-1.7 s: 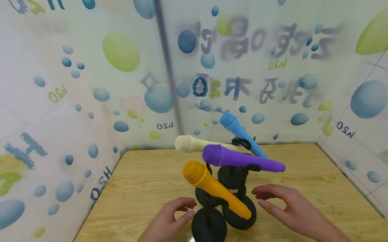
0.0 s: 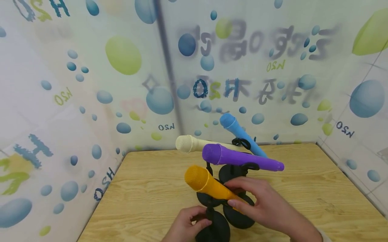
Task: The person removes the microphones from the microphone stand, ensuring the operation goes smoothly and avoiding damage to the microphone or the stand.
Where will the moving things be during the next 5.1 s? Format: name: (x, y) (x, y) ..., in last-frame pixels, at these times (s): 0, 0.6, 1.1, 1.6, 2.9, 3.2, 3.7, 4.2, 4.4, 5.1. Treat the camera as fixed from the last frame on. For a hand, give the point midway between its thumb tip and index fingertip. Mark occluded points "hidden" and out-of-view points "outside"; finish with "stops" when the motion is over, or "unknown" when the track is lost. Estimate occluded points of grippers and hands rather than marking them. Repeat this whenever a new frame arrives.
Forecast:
left hand: (209, 217) (215, 223) (216, 223) (215, 224) (214, 220) (214, 219) stops
right hand: (222, 193) (221, 196) (218, 195) (216, 196) (209, 194) (208, 194) (208, 194) (206, 194) stops

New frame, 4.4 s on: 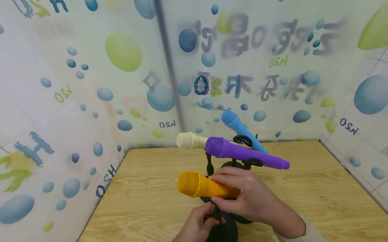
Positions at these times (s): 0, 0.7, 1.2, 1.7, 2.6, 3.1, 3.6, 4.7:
orange microphone: (214, 188) (212, 188) (210, 187) (207, 186) (201, 185) (202, 185) (204, 186) (197, 185)
left hand: (216, 217) (218, 217) (219, 217) (218, 217) (218, 217) (220, 222) stops
right hand: (206, 191) (205, 191) (202, 191) (198, 188) (193, 187) (194, 185) (198, 187) (191, 188)

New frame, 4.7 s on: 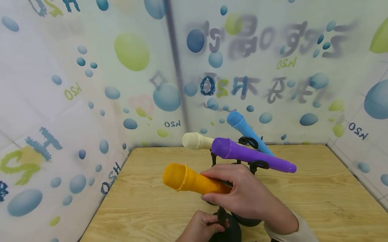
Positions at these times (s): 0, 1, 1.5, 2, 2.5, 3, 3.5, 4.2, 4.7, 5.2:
orange microphone: (203, 185) (194, 180) (190, 178) (185, 174) (176, 171) (197, 171) (228, 173) (254, 188) (271, 197) (283, 199)
right hand: (197, 188) (188, 183) (184, 181) (179, 178) (172, 174) (193, 174) (221, 176) (250, 190) (265, 198) (279, 202)

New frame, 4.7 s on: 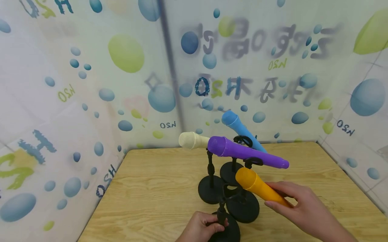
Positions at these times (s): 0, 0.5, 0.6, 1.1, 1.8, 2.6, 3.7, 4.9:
orange microphone: (266, 192) (277, 194) (278, 194) (288, 197) stops
right hand: (260, 193) (273, 197) (274, 196) (279, 191) (278, 189) (280, 190) (286, 190) (264, 198)

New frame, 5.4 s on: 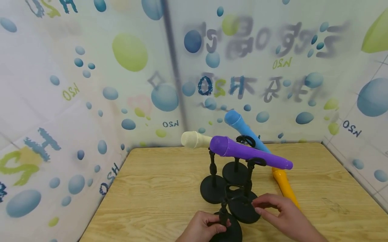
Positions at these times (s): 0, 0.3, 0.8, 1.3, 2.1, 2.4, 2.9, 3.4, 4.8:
right hand: (251, 206) (236, 211) (222, 216) (216, 214) (217, 215) (218, 215) (218, 213) stops

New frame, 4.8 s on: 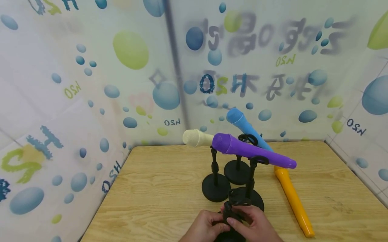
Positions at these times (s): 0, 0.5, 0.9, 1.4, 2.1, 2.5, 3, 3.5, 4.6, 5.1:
black microphone stand: (229, 220) (224, 220) (214, 220) (198, 214) (174, 201) (166, 191) (160, 179) (158, 173) (155, 166) (153, 164)
left hand: (229, 226) (225, 227) (216, 227) (200, 223) (178, 209) (169, 198) (162, 185) (159, 179) (154, 171) (153, 169)
right hand: (222, 211) (225, 212) (227, 212) (222, 207) (211, 198) (207, 196) (205, 196) (214, 197) (251, 202) (264, 200)

